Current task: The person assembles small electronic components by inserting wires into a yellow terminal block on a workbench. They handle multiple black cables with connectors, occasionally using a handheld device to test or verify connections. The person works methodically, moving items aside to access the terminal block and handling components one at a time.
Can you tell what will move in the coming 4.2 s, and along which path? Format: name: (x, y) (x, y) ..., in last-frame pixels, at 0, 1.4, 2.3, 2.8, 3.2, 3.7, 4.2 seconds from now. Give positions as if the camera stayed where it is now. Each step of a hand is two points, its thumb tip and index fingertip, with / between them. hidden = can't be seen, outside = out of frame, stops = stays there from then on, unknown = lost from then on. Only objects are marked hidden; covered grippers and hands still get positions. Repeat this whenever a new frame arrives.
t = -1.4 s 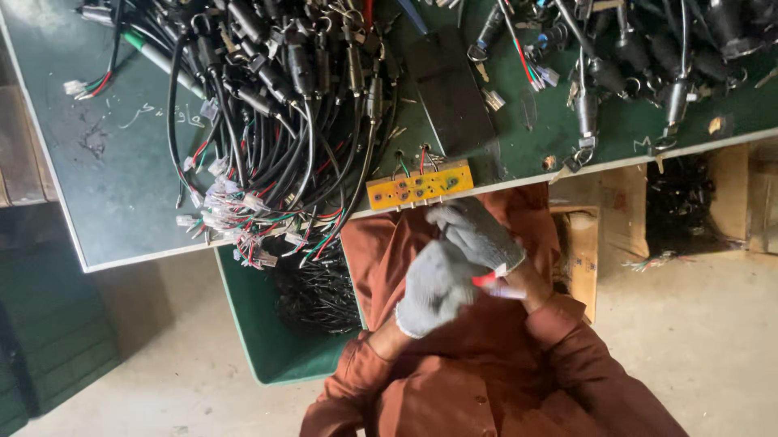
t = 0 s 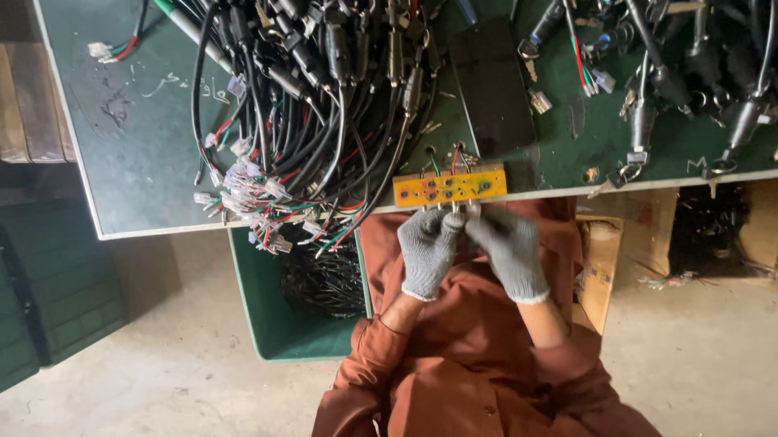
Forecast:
left hand: (462, 213)/(454, 220) (443, 227)/(441, 221) (449, 214)/(444, 224) (466, 245)/(466, 234) (433, 217)/(432, 222) stops
right hand: (473, 218)/(472, 215) (456, 225)/(457, 219) (460, 222)/(458, 214) (479, 222)/(472, 222) (451, 220)/(451, 224) (475, 230)/(484, 218) (461, 122)/(526, 60)

